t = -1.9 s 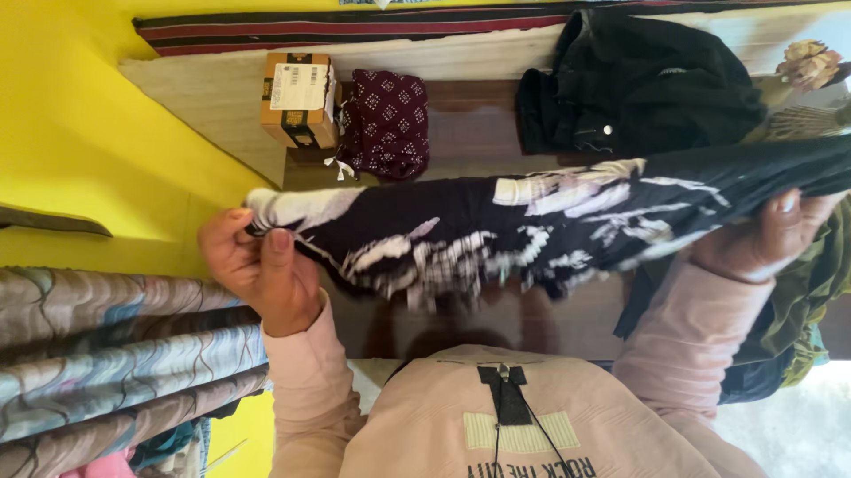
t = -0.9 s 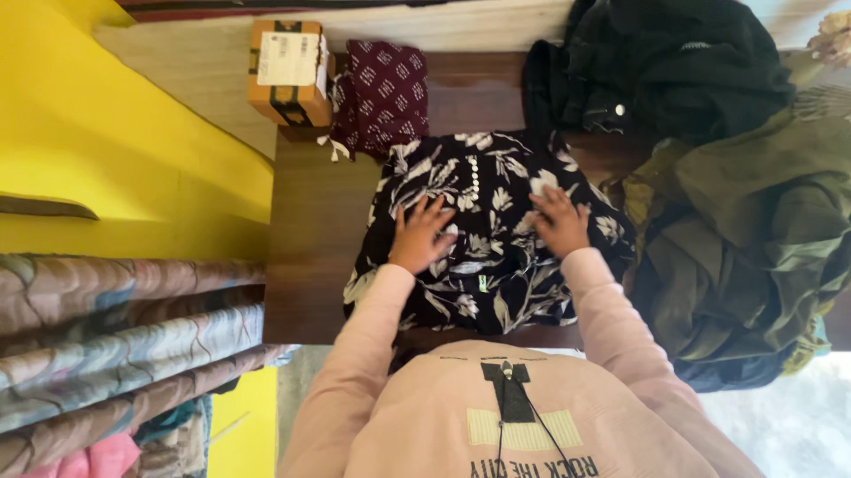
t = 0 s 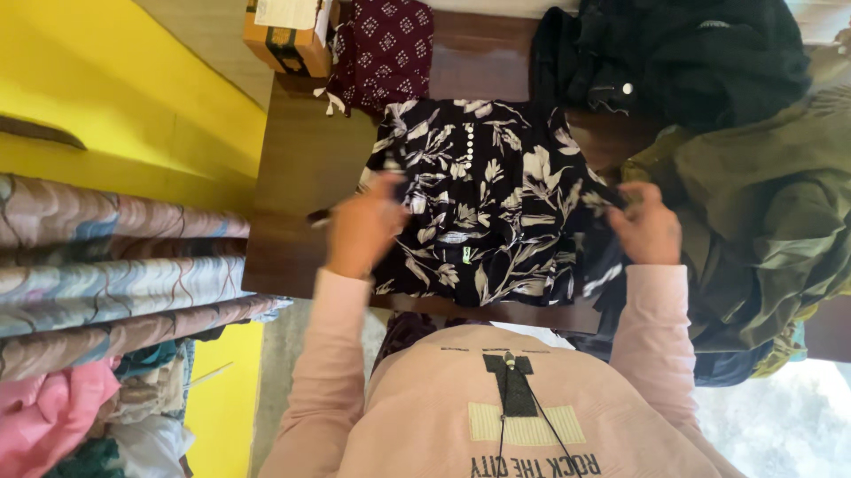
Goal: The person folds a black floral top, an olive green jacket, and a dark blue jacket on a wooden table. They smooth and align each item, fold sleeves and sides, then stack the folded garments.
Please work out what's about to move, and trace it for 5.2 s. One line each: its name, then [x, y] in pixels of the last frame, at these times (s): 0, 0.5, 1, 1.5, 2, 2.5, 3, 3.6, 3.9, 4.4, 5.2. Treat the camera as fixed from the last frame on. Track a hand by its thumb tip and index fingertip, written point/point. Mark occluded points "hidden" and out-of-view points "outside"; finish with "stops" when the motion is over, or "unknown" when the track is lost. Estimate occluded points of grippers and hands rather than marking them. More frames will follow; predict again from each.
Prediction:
black floral top: [476, 202] [466, 201] [463, 200] [460, 203] [460, 201] [472, 204] [464, 210] [455, 203] [449, 198] [452, 193] [455, 179]
left hand: [405, 214]/[394, 185] [414, 231]/[401, 206] [407, 238]/[399, 234] [414, 272]/[427, 259] [385, 229]/[361, 210] [400, 248]/[390, 219] [379, 264]/[363, 238] [398, 278]/[377, 239] [398, 277]/[413, 256] [389, 227]/[400, 216] [407, 173]/[388, 152]
right hand: [610, 212]/[626, 191] [561, 236]/[580, 198] [548, 222]/[554, 208] [468, 294]/[453, 263] [547, 241]/[548, 229] [462, 192]/[459, 171] [477, 182]/[478, 154] [536, 306]/[523, 275] [531, 291]/[525, 274] [555, 217]/[549, 203] [513, 181]/[524, 150]

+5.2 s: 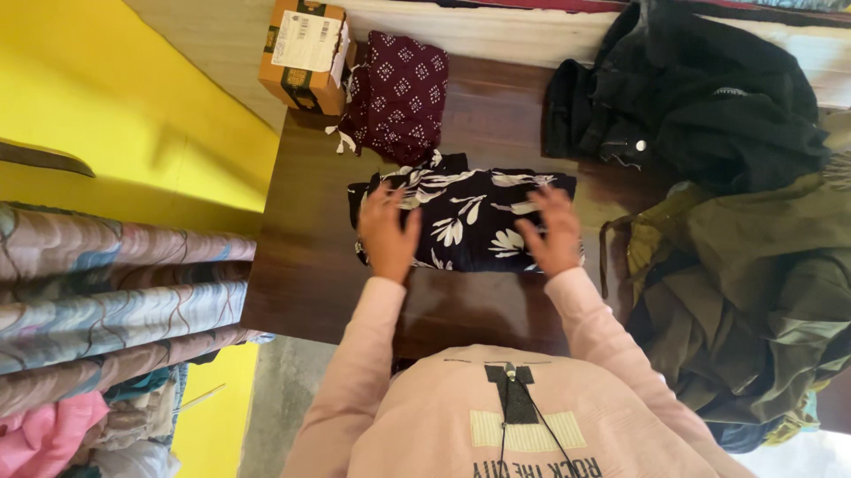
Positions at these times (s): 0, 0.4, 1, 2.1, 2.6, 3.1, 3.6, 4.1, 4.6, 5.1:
black floral top: [464, 218] [475, 215] [485, 219] [497, 237] [488, 238] [485, 222] [460, 196] [400, 27] [392, 81] [386, 75]
left hand: [417, 211]/[400, 189] [445, 220]/[403, 202] [459, 230]/[428, 210] [464, 247]/[433, 235] [447, 247]/[418, 226] [458, 241]/[445, 228] [444, 208]/[437, 195] [362, 63]/[358, 58] [366, 110]/[363, 83] [397, 105]/[391, 74]
right hand: [521, 223]/[533, 194] [534, 215]/[562, 196] [503, 239]/[538, 208] [553, 225]/[561, 221] [542, 235]/[554, 220] [518, 238]/[527, 216] [486, 200]/[508, 173] [432, 53]/[460, 24] [426, 103]/[442, 67] [400, 104]/[400, 72]

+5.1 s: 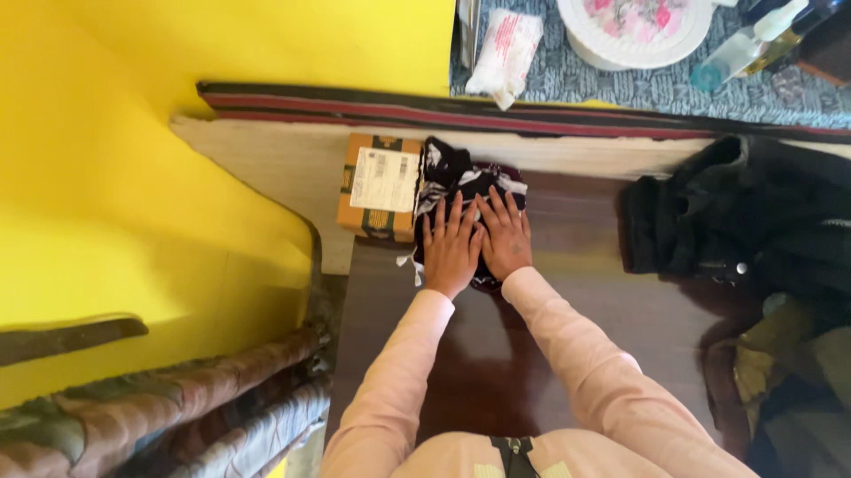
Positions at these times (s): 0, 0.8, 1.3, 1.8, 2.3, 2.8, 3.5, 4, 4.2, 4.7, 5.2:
black floral top: [471, 206] [499, 221] stops
olive green jacket: [804, 392] [804, 392] [804, 392] [791, 382] [678, 332] [654, 341] [678, 355] [704, 370] [743, 377] [693, 366] [656, 382]
left hand: [481, 232]/[473, 202] [586, 325]/[581, 289] [782, 375]/[804, 372] [840, 417]/[830, 411] [681, 378]/[673, 328] [634, 404]/[622, 387] [645, 414]/[645, 374] [655, 400]/[678, 372] [608, 364]/[616, 344] [546, 325]/[549, 305] [465, 329]/[469, 306]
right hand: [481, 228]/[479, 198] [610, 311]/[603, 286] outside outside outside/[835, 444] [696, 389]/[714, 342] [631, 350]/[631, 328] outside outside outside outside

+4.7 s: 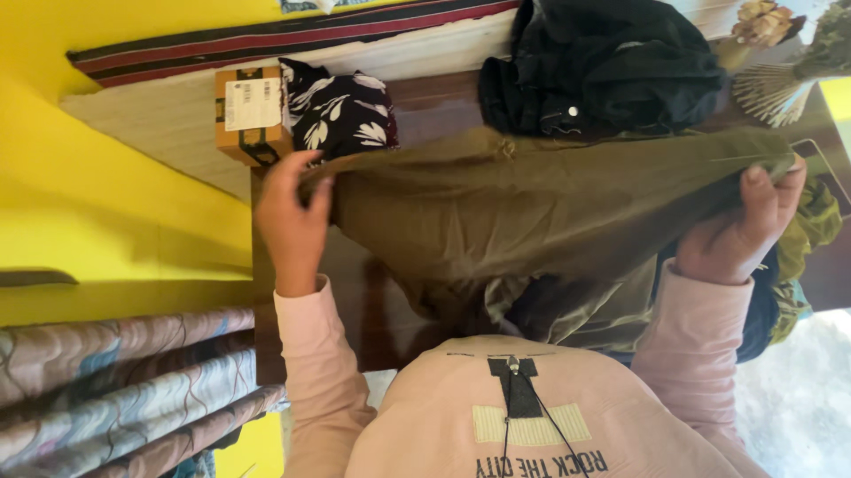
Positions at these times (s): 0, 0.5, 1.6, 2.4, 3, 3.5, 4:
olive green jacket: [532, 219] [521, 248] [488, 239] [513, 273] [552, 257] [571, 154] [493, 145]
left hand: [329, 182]/[311, 156] [286, 213]/[279, 189] [289, 184]/[279, 183] [499, 252]/[511, 226] [491, 239]/[487, 219] [502, 269]/[544, 267] [535, 232]/[527, 202]
right hand: [752, 177]/[765, 161] [739, 194]/[740, 196] [667, 162]/[675, 152] [524, 257]/[539, 216] [575, 213]/[563, 165] unknown

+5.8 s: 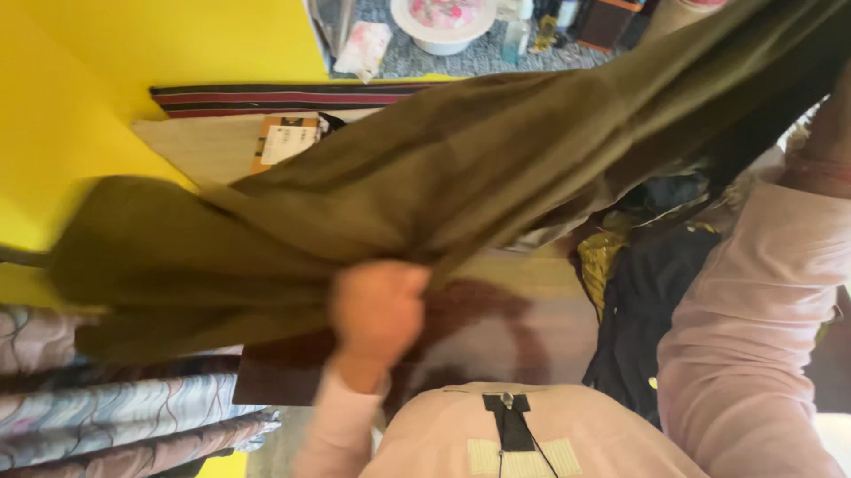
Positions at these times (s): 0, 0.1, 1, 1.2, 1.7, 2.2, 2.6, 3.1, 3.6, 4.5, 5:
olive green jacket: [425, 199] [431, 219] [491, 242] [458, 250] [451, 270] [481, 266] [478, 259] [481, 236] [456, 221] [444, 214] [447, 220]
left hand: [410, 277]/[413, 283] [459, 311]/[470, 279] [505, 333]/[510, 317] [444, 256]/[466, 252] [412, 256]/[442, 244] [432, 250]/[428, 235] [423, 294]/[424, 281] [400, 291]/[396, 267] [344, 230]/[359, 225] [315, 251]/[320, 231] [328, 294]/[323, 286]

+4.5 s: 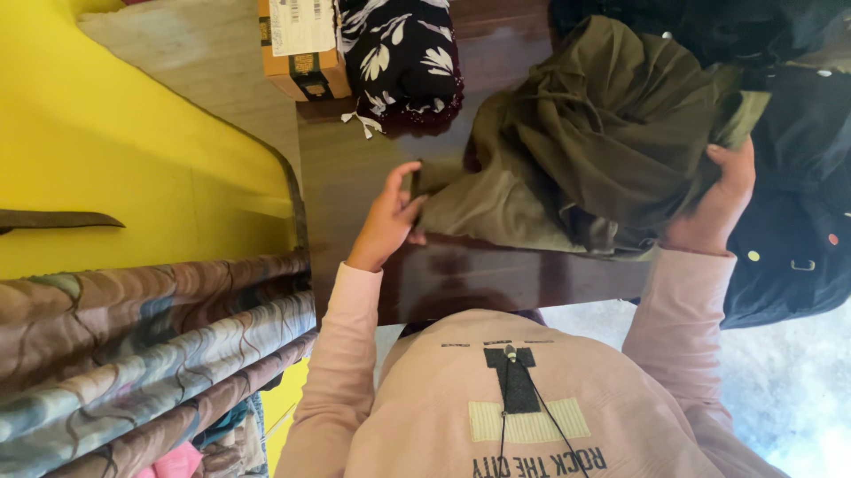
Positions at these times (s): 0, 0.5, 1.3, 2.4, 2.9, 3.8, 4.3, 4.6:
olive green jacket: [598, 146] [602, 154] [570, 180] [561, 158] [574, 163] [630, 179] [621, 179] [603, 175]
left hand: [420, 206]/[416, 180] [444, 251]/[436, 243] [413, 236]/[410, 222] [429, 218]/[415, 227] [489, 232]/[479, 201] [612, 247]/[618, 229] [534, 241]/[527, 240] [395, 252]/[379, 255]
right hand: [716, 155]/[720, 105] [724, 152]/[725, 104] [517, 214]/[515, 192] [519, 188]/[517, 178] [555, 210]/[574, 185] outside [774, 139]/[814, 105] [542, 276]/[526, 230]

